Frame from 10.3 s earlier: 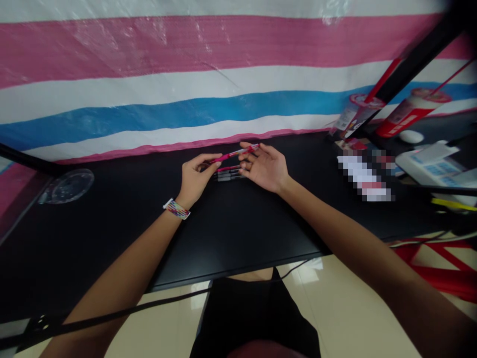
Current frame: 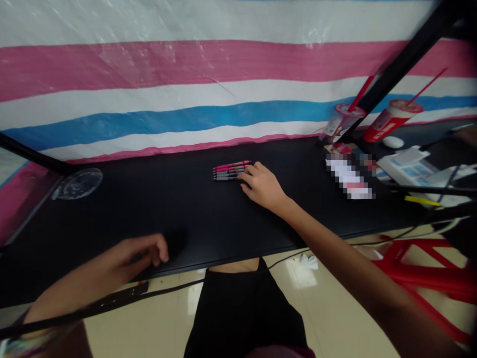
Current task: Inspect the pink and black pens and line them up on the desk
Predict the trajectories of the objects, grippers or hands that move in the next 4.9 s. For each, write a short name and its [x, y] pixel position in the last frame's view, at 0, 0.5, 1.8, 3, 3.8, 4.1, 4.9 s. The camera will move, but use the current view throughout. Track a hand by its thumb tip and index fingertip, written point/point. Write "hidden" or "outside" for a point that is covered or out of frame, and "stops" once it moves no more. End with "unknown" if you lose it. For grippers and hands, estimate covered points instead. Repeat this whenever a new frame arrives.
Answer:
black pen with grey grip: [233, 178] [231, 177] [227, 163] [227, 161] [230, 157] [229, 154] [226, 160]
left hand: [169, 245]/[168, 255] [216, 185]/[218, 172] [210, 161]/[207, 175] [210, 162]/[208, 164] [206, 158]/[204, 157] [204, 159]/[200, 156] [213, 164]/[206, 156]
right hand: [244, 182]/[239, 180] [238, 176]/[234, 178] [242, 159]/[240, 158] [241, 159]/[240, 158] [246, 156]/[245, 153] [251, 153]/[250, 150] [243, 160]/[240, 156]

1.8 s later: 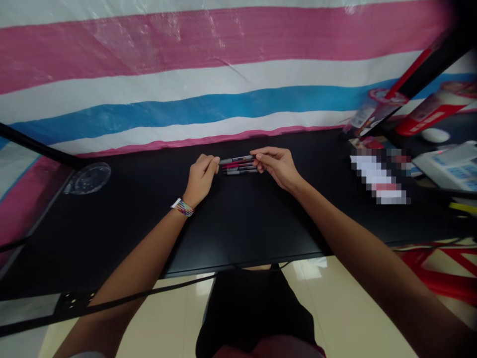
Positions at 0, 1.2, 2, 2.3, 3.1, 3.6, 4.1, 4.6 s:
black pen with grey grip: [236, 159] [237, 157] [239, 152] [239, 149] [236, 156] stops
left hand: [219, 158]/[216, 172] [219, 158]/[216, 160] [214, 154]/[212, 152] [212, 154]/[208, 151] [222, 161]/[214, 152] [218, 158]/[211, 140] [221, 158]/[223, 168] [225, 161]/[221, 156]
right hand: [254, 156]/[251, 154] [254, 156]/[251, 154] [258, 152]/[257, 149] [264, 148]/[263, 145] [255, 156]/[252, 152] stops

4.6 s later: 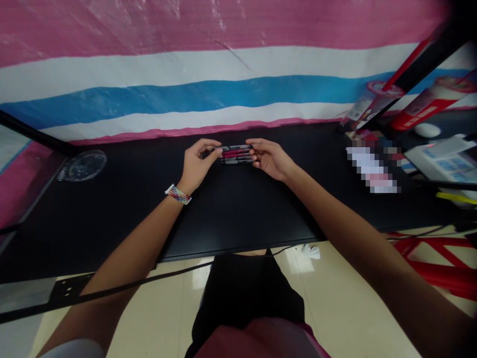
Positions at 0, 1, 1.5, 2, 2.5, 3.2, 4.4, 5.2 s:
pink pen: [237, 152] [237, 152] [237, 152] [237, 152] [237, 152] [237, 152] [237, 174] [235, 177]
pink pen: [238, 155] [238, 155] [238, 155] [238, 155] [238, 155] [238, 155] [238, 178] [235, 181]
black pen with grey grip: [235, 147] [237, 143] [236, 144] [236, 144] [238, 141] [240, 148] [237, 170] [235, 173]
black pen with grey grip: [239, 161] [239, 161] [239, 161] [239, 161] [239, 161] [239, 161] [238, 186] [234, 190]
black pen with grey grip: [238, 158] [238, 158] [238, 158] [238, 158] [238, 158] [238, 158] [238, 182] [235, 187]
left hand: [223, 149]/[220, 145] [225, 150]/[221, 147] [226, 150]/[222, 147] [227, 150]/[222, 147] [223, 146]/[223, 142] [220, 150]/[226, 149] [215, 164]/[219, 156] [200, 165]/[208, 167]
right hand: [253, 146]/[248, 142] [261, 132]/[250, 135] [259, 133]/[250, 136] [260, 132]/[251, 135] [254, 137]/[252, 137] [258, 146]/[251, 146] [252, 165]/[242, 153] [246, 189]/[240, 191]

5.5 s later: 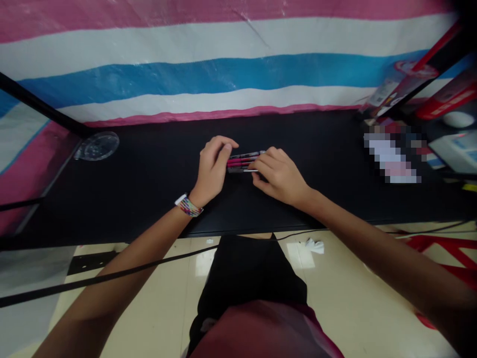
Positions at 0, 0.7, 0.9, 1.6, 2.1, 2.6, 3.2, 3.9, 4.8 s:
black pen with grey grip: [243, 171] [241, 125] [242, 127] [243, 130] [246, 135] [244, 131] [244, 128] [242, 125] [243, 122]
left hand: [231, 141]/[237, 150] [237, 131]/[235, 125] [237, 133]/[236, 128] [237, 130]/[232, 132] [239, 141]/[241, 135] [237, 134]/[232, 130] [227, 122]/[224, 141] [229, 124]/[223, 129] [222, 125]/[220, 126]
right hand: [255, 170]/[248, 173] [254, 115]/[258, 120] [253, 120]/[259, 123] [251, 128]/[255, 126] [247, 134]/[252, 136] [250, 129]/[252, 131] [254, 124]/[256, 124] [256, 124]/[264, 121] [261, 117]/[269, 118]

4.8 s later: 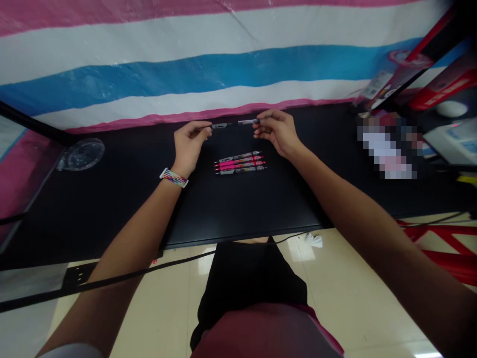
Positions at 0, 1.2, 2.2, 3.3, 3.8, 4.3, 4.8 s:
left hand: [212, 127]/[210, 128] [220, 133]/[215, 119] [224, 133]/[221, 126] [225, 132]/[221, 128] [218, 125]/[218, 141] [224, 134]/[223, 132] [226, 136]/[224, 135]
right hand: [252, 117]/[261, 118] [250, 127]/[254, 125] [255, 125]/[251, 121] [257, 103]/[247, 117] [244, 115]/[244, 121] [256, 111]/[247, 117] [249, 115]/[247, 119]

